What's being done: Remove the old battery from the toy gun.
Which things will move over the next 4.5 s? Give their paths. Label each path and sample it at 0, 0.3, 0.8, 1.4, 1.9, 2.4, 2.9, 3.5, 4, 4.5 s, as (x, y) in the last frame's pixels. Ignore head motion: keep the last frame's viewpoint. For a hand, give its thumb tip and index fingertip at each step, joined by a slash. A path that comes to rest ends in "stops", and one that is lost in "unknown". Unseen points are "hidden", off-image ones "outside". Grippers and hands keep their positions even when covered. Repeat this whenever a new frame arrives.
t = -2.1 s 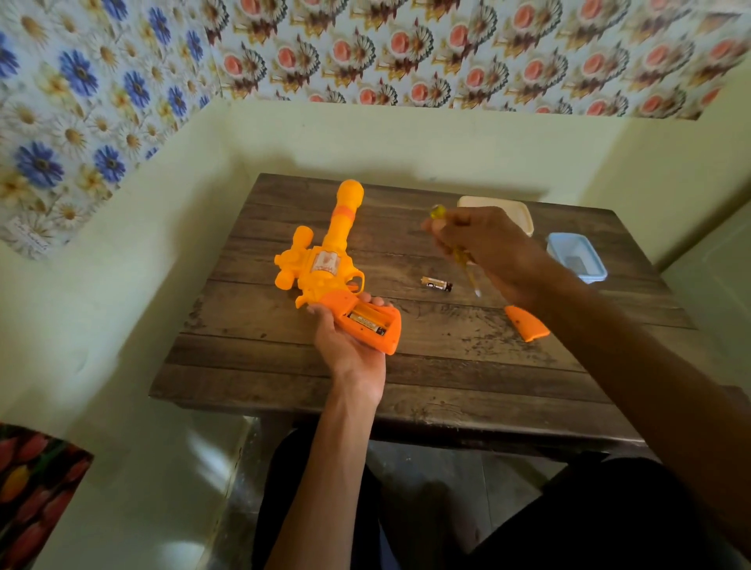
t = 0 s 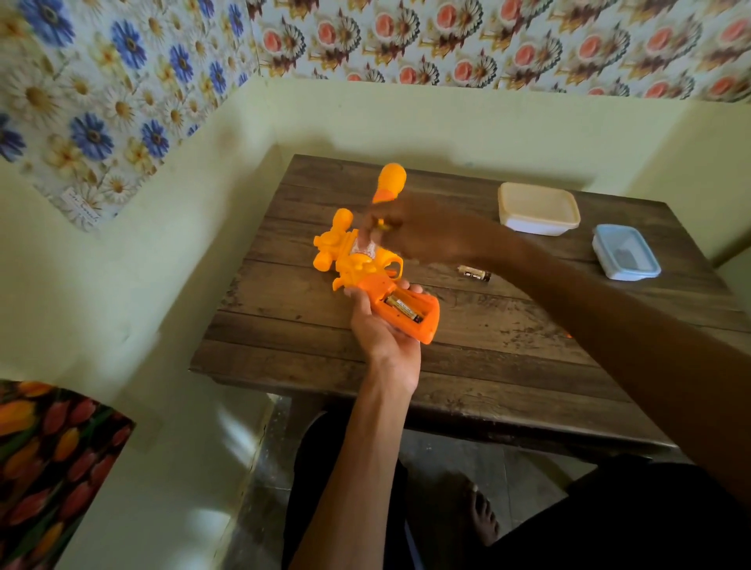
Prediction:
orange and yellow toy gun: hidden hidden (369, 252) (369, 252) (372, 251) (378, 230) (464, 210) (464, 198) (421, 194) (369, 228)
yellow screwdriver: hidden hidden (452, 234) (484, 235) (446, 250) (460, 335) (450, 347) (437, 362) (529, 277) (480, 277)
AA battery: hidden hidden (423, 288) (485, 265) stops
AA battery: hidden hidden (396, 306) (394, 305) (399, 305) (409, 293) hidden hidden (487, 284) (461, 281)

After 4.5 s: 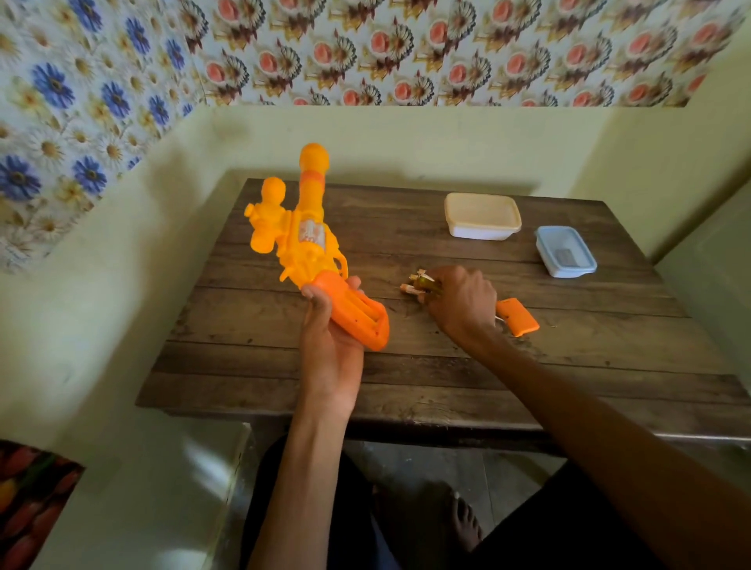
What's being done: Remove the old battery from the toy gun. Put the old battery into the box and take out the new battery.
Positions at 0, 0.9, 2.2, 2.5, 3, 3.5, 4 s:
orange and yellow toy gun: (312, 247) (297, 269) (290, 280) stops
yellow screwdriver: (432, 286) (391, 315) (593, 316) (598, 318) stops
beige translucent lid: (483, 212) (483, 212) (483, 212) (483, 212) (483, 212) (480, 210) (467, 208)
left hand: (311, 285)/(331, 271) (299, 300)/(323, 291) (489, 381)/(456, 325) (489, 377)/(457, 321) (489, 363)/(469, 318) (493, 335)/(476, 313) (482, 320)/(476, 308)
right hand: (424, 291)/(427, 278) (363, 349)/(390, 339) (592, 319)/(589, 327) (593, 312)/(603, 320) (614, 301)/(601, 302) (495, 226)/(506, 202) (472, 241)/(486, 189)

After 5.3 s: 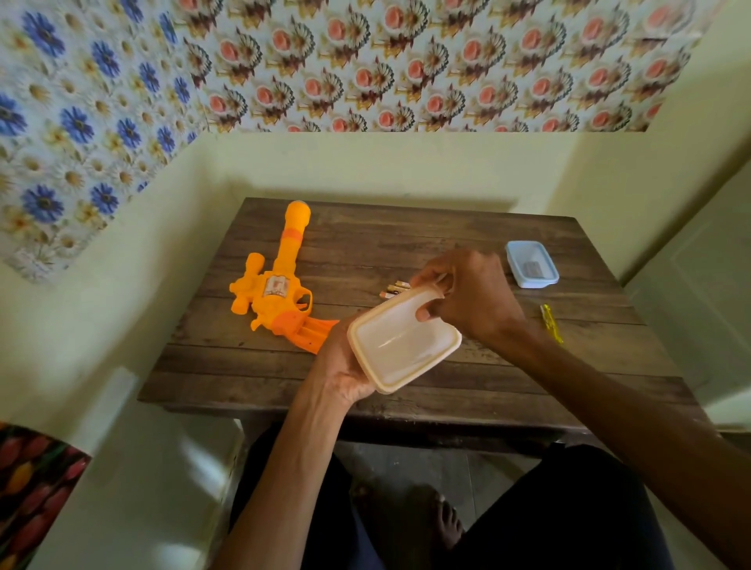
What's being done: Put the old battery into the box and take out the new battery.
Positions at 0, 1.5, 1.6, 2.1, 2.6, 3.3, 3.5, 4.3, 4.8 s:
AA battery: (397, 289) (397, 289) (397, 289) (397, 289) (397, 289) hidden hidden (366, 291) (380, 293)
AA battery: (404, 283) (404, 283) (404, 283) (404, 283) (404, 283) hidden hidden (391, 295) (390, 294)
AA battery: (388, 295) (388, 295) (388, 295) (388, 295) (388, 295) hidden hidden (354, 298) (368, 302)
larger white plastic box: (402, 341) (400, 306) (390, 296) (340, 282) (336, 282) (338, 283) (339, 285) (369, 288) (367, 285)
beige translucent lid: (405, 337) (403, 301) (399, 289) (437, 216) (427, 253) (423, 257) (423, 257) (423, 257) (422, 247)
left hand: (393, 317)/(414, 321) (378, 276)/(396, 268) (363, 274)/(379, 263) (318, 269)/(331, 260) (314, 270)/(327, 259) (311, 270)/(328, 257) (309, 273)/(325, 257) (353, 287)/(368, 269) (352, 284)/(365, 266)
right hand: (420, 318)/(412, 281) (426, 291)/(441, 281) (426, 282)/(438, 271) (459, 219)/(461, 212) (442, 277)/(433, 273) (373, 294)/(379, 285) (400, 277)/(399, 283) (416, 234)/(401, 234) (434, 272)/(433, 260)

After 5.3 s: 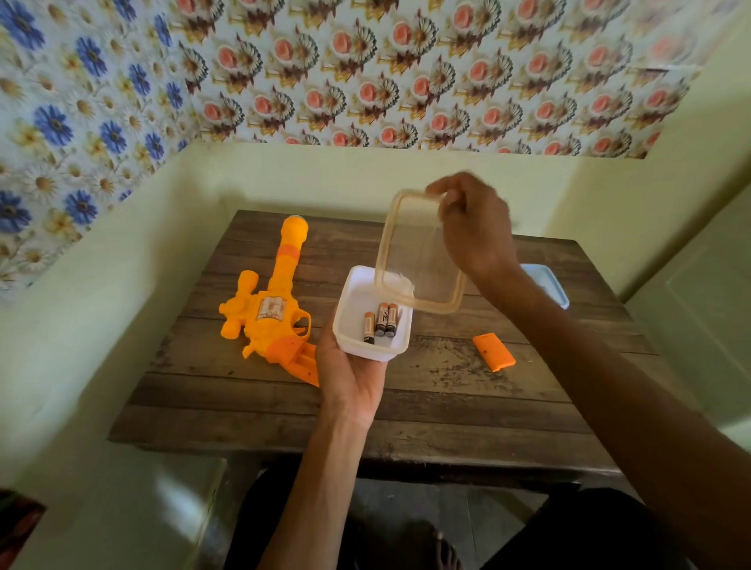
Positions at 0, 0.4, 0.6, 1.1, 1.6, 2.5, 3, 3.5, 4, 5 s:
larger white plastic box: (373, 314) (384, 322) (383, 321) (402, 318) (402, 324) (443, 268) (429, 255) stops
beige translucent lid: (421, 250) (386, 308) (384, 308) (402, 313) (401, 321) (445, 258) (430, 246) stops
small white plastic box: (547, 290) (547, 290) (547, 290) (547, 290) (547, 290) (547, 290) (547, 290) (547, 290) (537, 289) (431, 340)
blue translucent lid: (547, 284) (547, 284) (547, 284) (547, 284) (547, 284) (547, 284) (547, 284) (547, 284) (539, 282) (432, 337)
left hand: (353, 312)/(369, 292) (362, 309)/(383, 290) (362, 309)/(387, 292) (365, 295)/(382, 286) (364, 279)/(390, 303) (421, 258)/(414, 263) (412, 263)/(410, 263) (446, 320)/(440, 312) (453, 343)/(440, 314) (409, 311)/(435, 313)
right hand: (464, 196)/(434, 190) (386, 261)/(391, 279) (382, 266)/(395, 265) (393, 238)/(408, 286) (421, 258)/(414, 300) (474, 267)/(476, 273) (467, 254)/(465, 258) (542, 301)/(534, 298) (521, 293)/(551, 287) (435, 341)/(412, 294)

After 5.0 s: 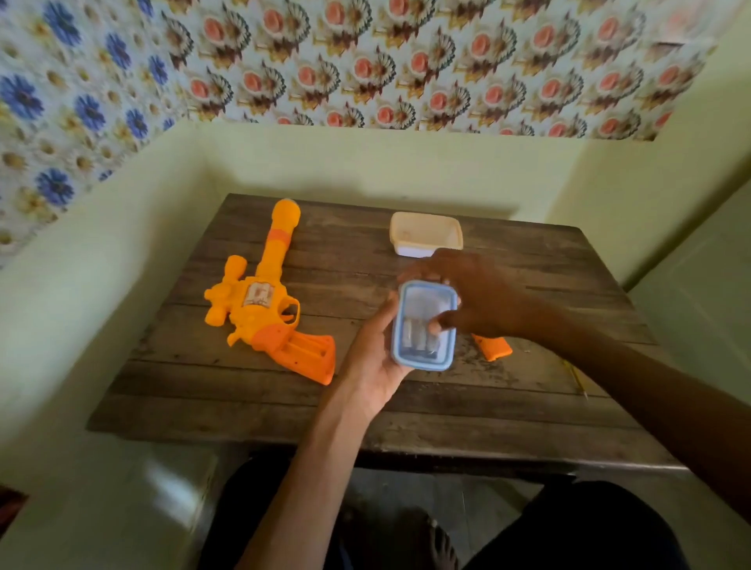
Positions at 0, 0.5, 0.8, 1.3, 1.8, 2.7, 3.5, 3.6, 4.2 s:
small white plastic box: (424, 328) (417, 326) (425, 329) (433, 325) (414, 307) (426, 311) (423, 319) (422, 319) (451, 319)
blue translucent lid: (425, 324) (419, 322) (426, 326) (434, 321) (503, 246) (515, 283) stops
bunch of copper and black batteries: (420, 337) (411, 336) (419, 337) (424, 335) (413, 320) (425, 323) (454, 310) (458, 308) (484, 297)
left hand: (401, 298)/(429, 300) (408, 292)/(431, 295) (415, 296)/(440, 298) (410, 297)/(439, 297) (390, 286)/(408, 285) (398, 293)/(427, 288) (413, 297)/(442, 295) (412, 299)/(436, 299) (424, 297)/(447, 299)
right hand: (428, 329)/(404, 280) (418, 316)/(402, 274) (427, 321)/(412, 274) (436, 316)/(441, 280) (527, 255)/(531, 241) (455, 296)/(439, 291) (404, 295)/(417, 319) (404, 290)/(416, 317) (446, 243)/(471, 278)

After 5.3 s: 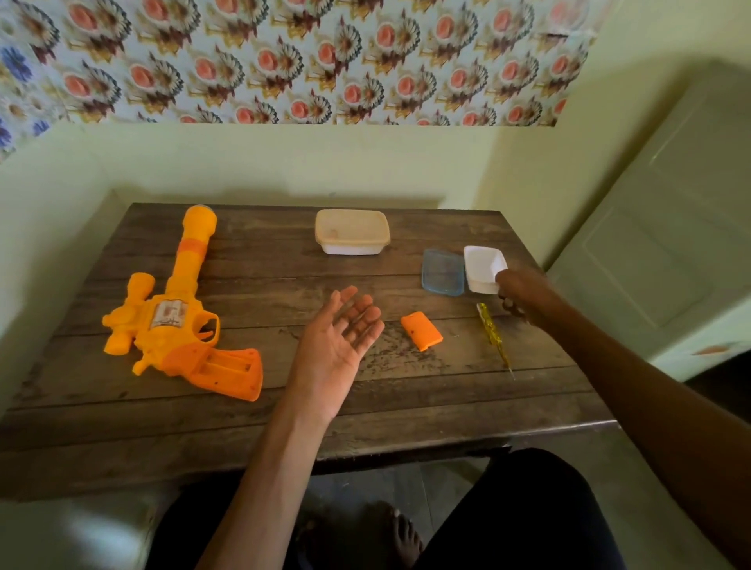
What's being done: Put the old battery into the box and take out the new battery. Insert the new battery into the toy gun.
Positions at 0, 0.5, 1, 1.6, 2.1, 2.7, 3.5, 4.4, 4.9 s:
orange and yellow toy gun: (174, 317) (174, 317) (174, 317) (174, 317) (167, 319) (161, 313) (190, 305) stops
bunch of copper and black batteries: hidden hidden (381, 320) (293, 353) (293, 350) (294, 346) (262, 321) (254, 331) (276, 329)
left hand: (340, 295)/(359, 291) (343, 296)/(361, 292) (284, 300)/(298, 288) (160, 322)/(167, 313) (151, 392)/(157, 376) (186, 331)/(195, 323) (218, 326)/(225, 315) (205, 324)/(231, 311) (201, 322)/(228, 313)
right hand: (501, 284)/(500, 287) (469, 261)/(470, 291) (359, 293)/(357, 303) (269, 340)/(269, 343) (237, 386)/(249, 363) (257, 321)/(267, 344) (240, 338)/(237, 334) (226, 344)/(228, 341) (246, 306)/(247, 322)

